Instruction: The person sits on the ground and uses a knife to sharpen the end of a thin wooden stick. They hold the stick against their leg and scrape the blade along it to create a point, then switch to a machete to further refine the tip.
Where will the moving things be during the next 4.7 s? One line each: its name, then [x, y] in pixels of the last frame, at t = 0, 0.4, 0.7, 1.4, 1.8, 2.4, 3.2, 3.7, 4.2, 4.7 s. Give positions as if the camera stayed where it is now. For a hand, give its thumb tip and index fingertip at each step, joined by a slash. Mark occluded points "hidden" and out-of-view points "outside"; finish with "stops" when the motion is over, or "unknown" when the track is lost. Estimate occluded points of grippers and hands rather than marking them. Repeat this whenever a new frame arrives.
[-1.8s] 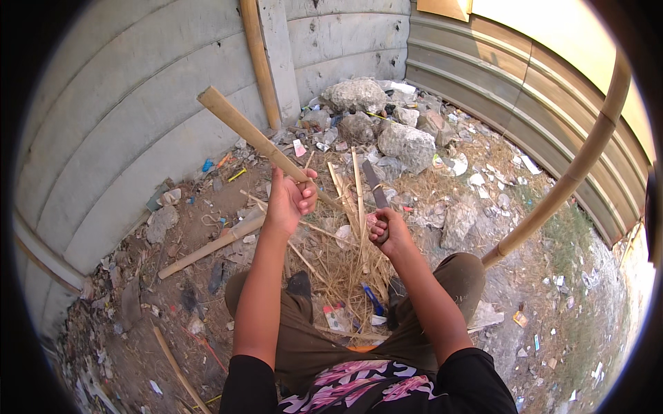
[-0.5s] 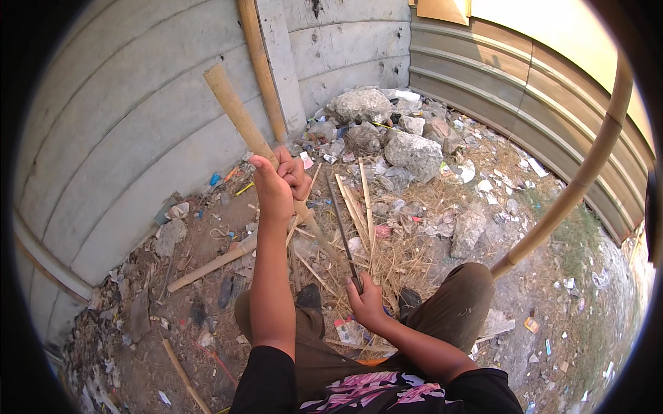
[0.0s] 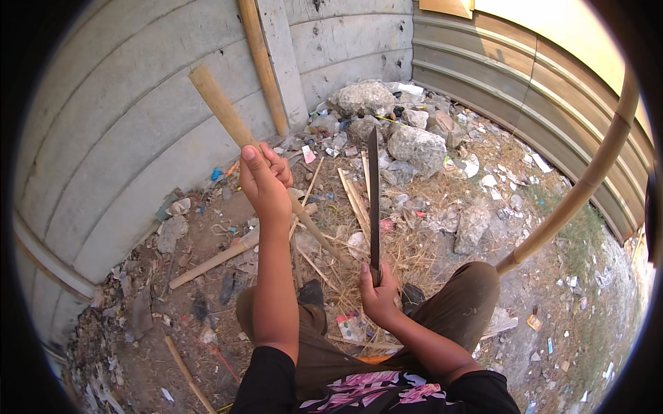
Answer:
flat bamboo stick: [289, 195] [295, 208] [293, 206] [293, 208] [289, 208] [292, 207] [287, 205] [294, 209] [305, 200] [303, 203]
machete with dark blade: [374, 207] [330, 207] [338, 248] [336, 243] [365, 266] [347, 256] [378, 173] [375, 198] [344, 251] [362, 231]
left hand: [242, 147]/[269, 155] [246, 151]/[271, 163] [242, 148]/[266, 160] [247, 147]/[269, 161] [243, 143]/[264, 158] [241, 145]/[264, 159] [237, 140]/[259, 154] [248, 139]/[266, 153] [265, 119]/[280, 136] [268, 121]/[282, 137]
right hand: [357, 268]/[362, 277] [346, 268]/[355, 272] [345, 278]/[353, 287] [345, 267]/[356, 270] [365, 280]/[373, 287] [350, 278]/[357, 286] [374, 237]/[375, 247] [375, 241]/[378, 258] [354, 270]/[357, 282] [362, 273]/[364, 281]

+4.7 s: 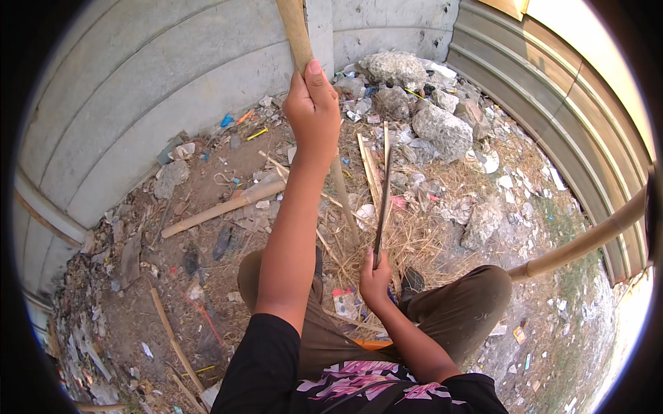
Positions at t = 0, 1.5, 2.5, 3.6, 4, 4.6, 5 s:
flat bamboo stick: [336, 168] [336, 165] [362, 176] [387, 181] [382, 180] [383, 163] [361, 161]
machete with dark blade: [383, 207] [469, 207] [441, 203] [406, 215] [421, 204] [370, 230] [371, 220]
left hand: [313, 63]/[324, 86] [306, 65]/[319, 89] [356, 62]/[361, 90] [391, 70]/[391, 100] [379, 72]/[379, 101] [359, 62]/[360, 93] [328, 61]/[336, 89]
right hand: [375, 252]/[375, 261] [409, 237]/[406, 245] [390, 242]/[389, 248] [370, 256]/[372, 264] [376, 249]/[373, 256] [363, 259]/[363, 269] [362, 258]/[360, 265]

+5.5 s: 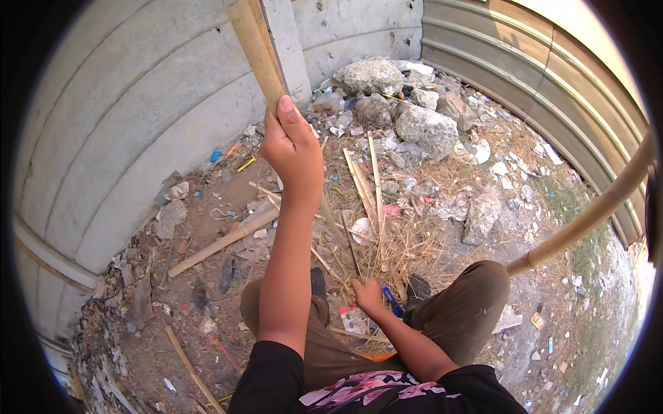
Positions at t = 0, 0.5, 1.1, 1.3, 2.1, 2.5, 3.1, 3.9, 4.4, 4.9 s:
flat bamboo stick: [323, 204] [315, 211] [317, 218] [291, 213] [285, 212] [278, 210] [275, 206] [293, 206] [300, 201] [287, 209]
machete with dark blade: [351, 246] [353, 253] [356, 247] [360, 249] [395, 211] [349, 226] [364, 204] [365, 286] [368, 276] [377, 236]
left hand: [273, 104]/[289, 124] [266, 113]/[286, 128] [260, 123]/[281, 141] [233, 129]/[254, 146] [227, 131]/[248, 148] [222, 131]/[243, 145] [216, 134]/[235, 148] [241, 118]/[254, 134] [247, 113]/[260, 132] [232, 123]/[244, 140]
right hand: [359, 275]/[362, 284] [361, 284]/[366, 291] [365, 283]/[369, 291] [361, 278]/[366, 287] [361, 256]/[364, 268] [354, 269]/[359, 277] [357, 260]/[361, 270] [365, 299]/[371, 302] [369, 295]/[374, 300] [366, 277]/[371, 285]

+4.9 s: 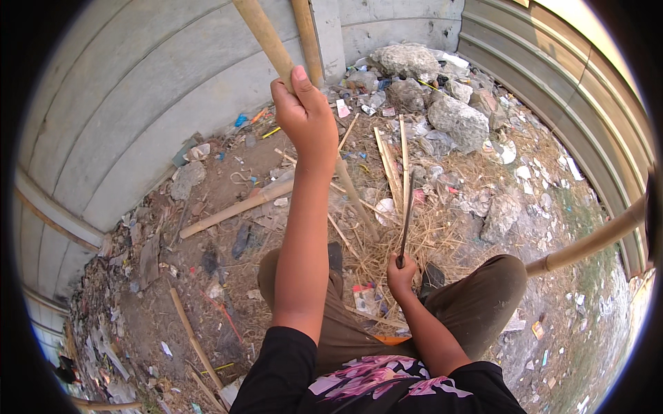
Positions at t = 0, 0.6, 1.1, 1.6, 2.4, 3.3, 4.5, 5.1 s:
flat bamboo stick: [341, 170] [340, 164] [337, 150] [308, 135] [326, 161] [338, 272] [229, 71] [316, 118]
machete with dark blade: [407, 217] [413, 213] [390, 261] [384, 259] [386, 247] [431, 99] [281, 15] [408, 160]
left hand: [297, 71]/[304, 92] [294, 68]/[303, 90] [281, 77]/[307, 97] [254, 83]/[298, 100] [244, 84]/[288, 94] unknown
right hand: [390, 257]/[393, 266] [387, 251]/[392, 263] [382, 278]/[388, 286] [380, 276]/[380, 280] [382, 255]/[381, 267] [381, 130]/[391, 130] [323, 128]/[344, 131] [410, 222]/[419, 239]

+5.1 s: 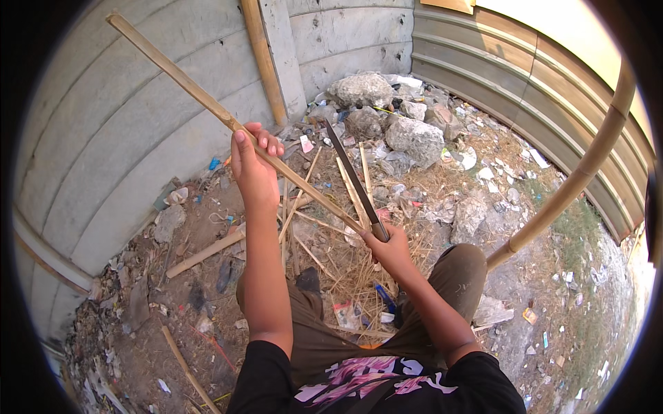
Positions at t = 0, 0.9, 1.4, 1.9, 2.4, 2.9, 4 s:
flat bamboo stick: [267, 155] [303, 142] [331, 139] [313, 140] [287, 160] [287, 146] [276, 153]
machete with dark blade: [354, 180] [333, 267] [345, 265] [339, 261] [352, 288] [335, 253] [336, 275]
left hand: [237, 133]/[259, 132] [299, 133]/[310, 136] [336, 139]/[339, 154] [320, 144]/[326, 156] [276, 140]/[284, 150] [294, 149]/[297, 160] [280, 156]/[284, 163]
right hand: [364, 233]/[375, 246] [362, 293]/[370, 289] [352, 276]/[359, 278] [347, 279]/[356, 282] [372, 295]/[376, 291] [340, 274]/[347, 282] [341, 293]/[348, 299]

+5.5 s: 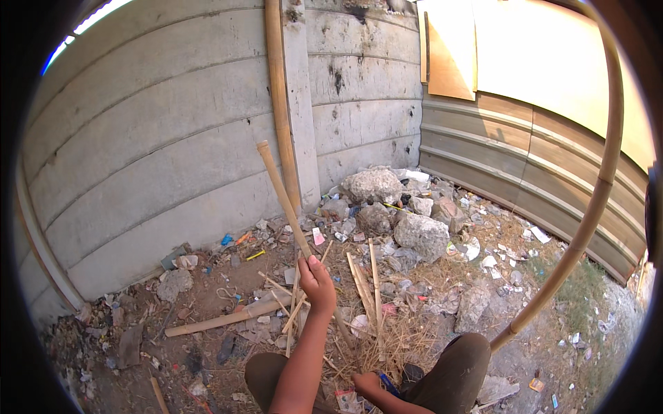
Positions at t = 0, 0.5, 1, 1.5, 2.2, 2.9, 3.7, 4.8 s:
flat bamboo stick: [305, 248] [300, 240] [303, 250] [285, 255] [293, 254] [289, 255] [302, 286] [302, 250]
machete with dark blade: [350, 371] [358, 355] [362, 351] [350, 355] [360, 368] [346, 390] [343, 323] [379, 293]
left hand: [315, 256]/[320, 267] [305, 247]/[313, 257] [313, 256]/[318, 265] [295, 259]/[302, 267] [296, 257]/[303, 264] [294, 258]/[303, 267] [276, 242]/[288, 256] [303, 251]/[315, 269]
right hand: [354, 376]/[360, 383] [357, 371]/[362, 374] [358, 371]/[363, 378] [353, 374]/[357, 377] [354, 385]/[356, 386] [352, 391]/[357, 396] [341, 365]/[346, 371] [365, 359]/[371, 365]

